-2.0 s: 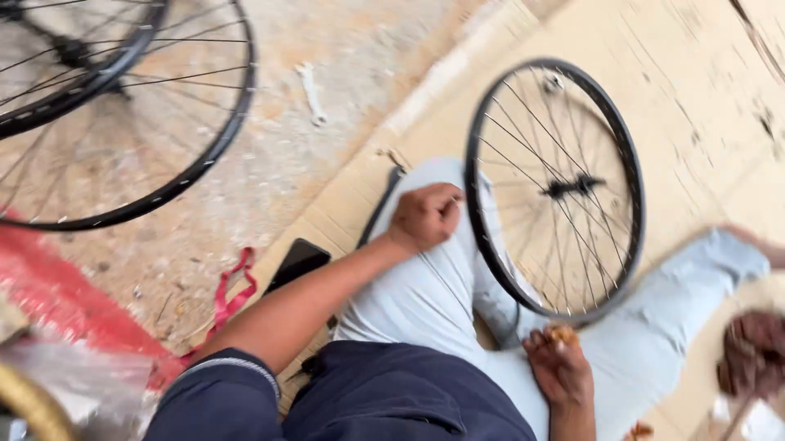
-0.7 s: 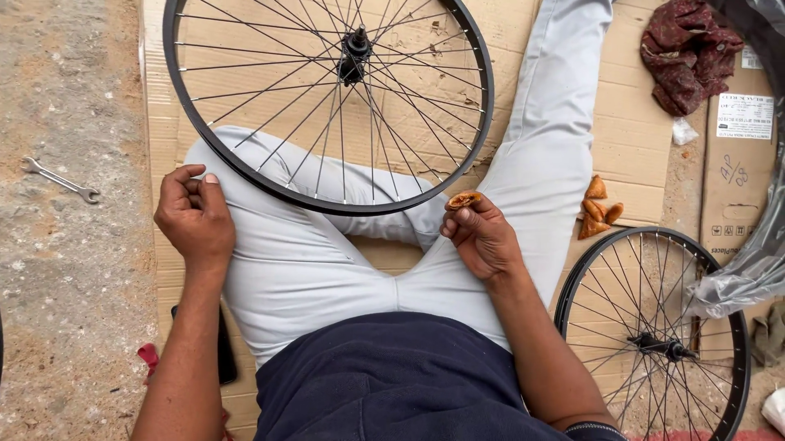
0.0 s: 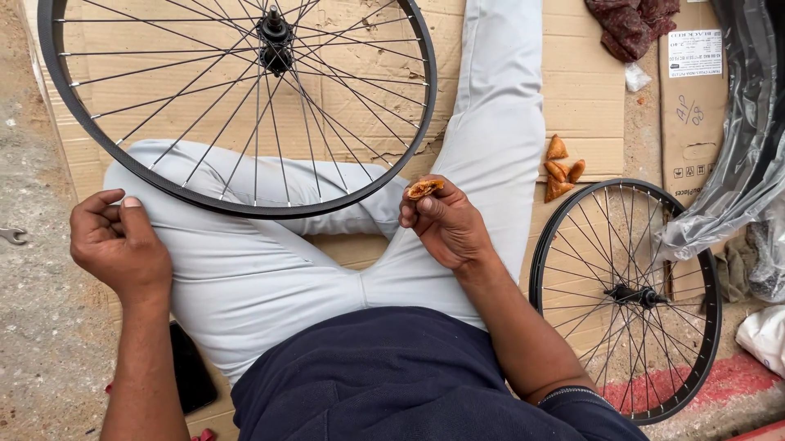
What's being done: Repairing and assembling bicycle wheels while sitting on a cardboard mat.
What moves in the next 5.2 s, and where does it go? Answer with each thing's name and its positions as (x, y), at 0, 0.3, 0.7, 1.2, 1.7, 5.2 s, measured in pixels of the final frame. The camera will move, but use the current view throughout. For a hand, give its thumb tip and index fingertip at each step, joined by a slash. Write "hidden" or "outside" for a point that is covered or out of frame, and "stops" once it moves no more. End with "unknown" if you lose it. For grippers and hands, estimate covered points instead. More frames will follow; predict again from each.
black spoked bicycle wheel: (245, 43) (245, 43) (245, 43) (264, 77) hidden (374, 9)
half-eaten samosa: (423, 189) (408, 201) hidden hidden hidden hidden
left hand: (127, 204)/(124, 203) (45, 139)/(34, 129) (46, 14)/(50, 23) outside/(105, 14) unknown
right hand: (425, 198)/(419, 188) (412, 213)/(405, 193) (374, 275)/(368, 276) (304, 20)/(332, 78) (323, 132)/(326, 169) (481, 437)/outside

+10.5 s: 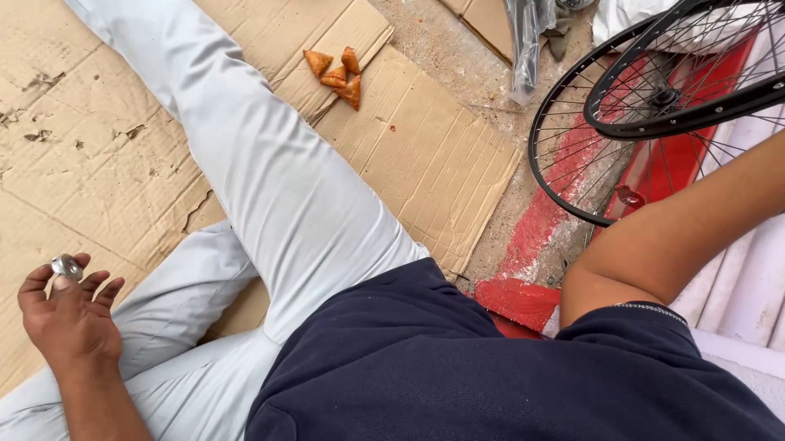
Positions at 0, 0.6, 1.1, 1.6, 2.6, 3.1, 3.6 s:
golden triangular samosa: (351, 59) (351, 59) (351, 59) (351, 59) outside hidden hidden
round metal spoke key: (67, 267) (71, 283) (90, 285) (78, 312) hidden hidden (69, 279)
left hand: (70, 277)/(53, 273) (66, 292)/(59, 282) (78, 300)/(69, 294) (73, 288)/(99, 286) (104, 200)/(109, 195) unknown

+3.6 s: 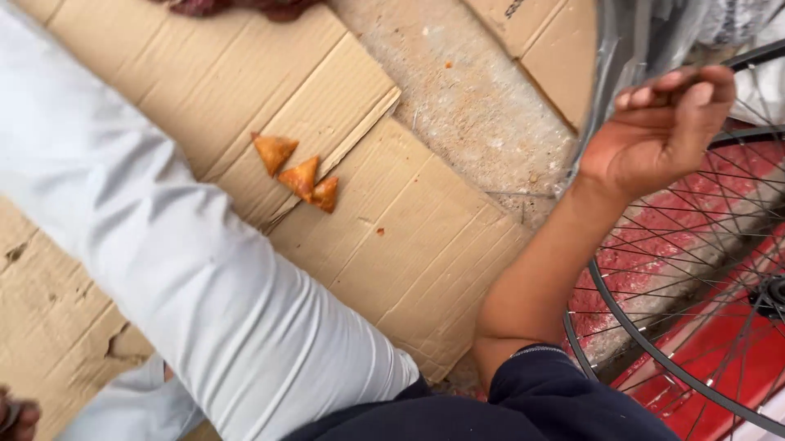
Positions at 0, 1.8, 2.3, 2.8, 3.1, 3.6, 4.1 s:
golden triangular samosa: (325, 194) (364, 215) (358, 218) (334, 254) outside outside hidden
round metal spoke key: (6, 413) hidden hidden hidden outside (246, 422) (269, 404)
right hand: (685, 78)/(688, 64) (383, 239)/(377, 223) (376, 242)/(368, 224) (355, 286)/(343, 261) outside unknown

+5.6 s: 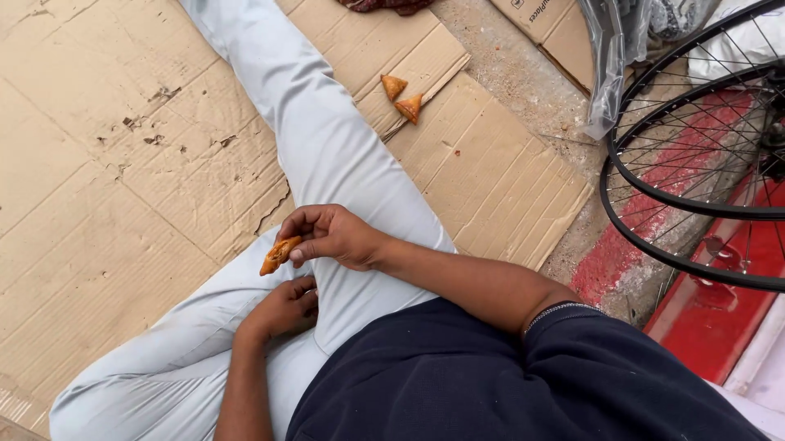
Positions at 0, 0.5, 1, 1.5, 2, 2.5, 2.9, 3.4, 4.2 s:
golden triangular samosa: (280, 254) (273, 254) (281, 250) (282, 246) (272, 239) (278, 178) (345, 347) (291, 363) (231, 382)
left hand: (319, 300)/(323, 302) (307, 308)/(314, 306) (313, 303)/(320, 300) (323, 290)/(329, 288) (328, 276)/(318, 277) (332, 274)/(322, 272) (328, 274)/(320, 270) (335, 272)/(323, 272) (324, 263)/(316, 254)
right hand: (294, 251)/(282, 234) (288, 255)/(272, 239) (296, 253)/(285, 239) (298, 248)/(286, 231) (294, 239)/(276, 222) (305, 195)/(296, 158) (377, 321)/(363, 304) outside/(533, 423) (257, 370)/(236, 365)

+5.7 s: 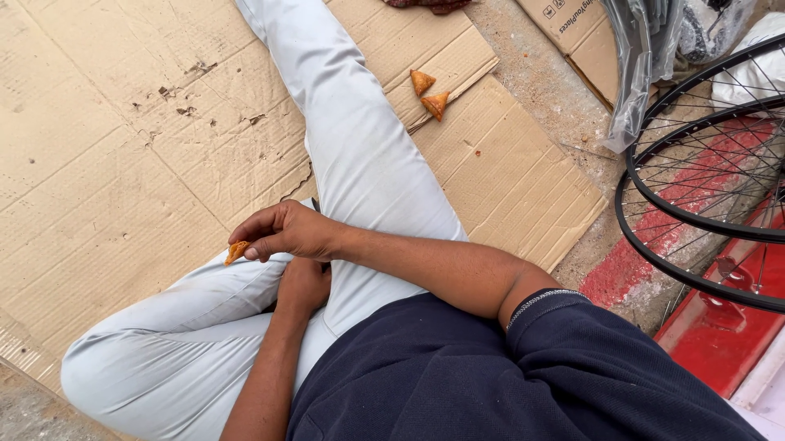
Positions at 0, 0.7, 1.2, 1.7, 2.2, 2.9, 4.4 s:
golden triangular samosa: (237, 251) (235, 253) (239, 252) (240, 253) (242, 249) (246, 243) (547, 120)
left hand: (334, 262)/(330, 261) (333, 265)/(331, 262) (337, 265)/(335, 263) (341, 263)/(338, 258) (340, 261)/(335, 263) (340, 265)/(334, 265) (474, 156)/(466, 150)
right hand: (249, 253)/(232, 238) (248, 256)/(230, 243) (252, 257)/(235, 243) (254, 259)/(235, 244) (254, 257)/(237, 242) (259, 254)/(240, 236) (545, 127)/(550, 119)

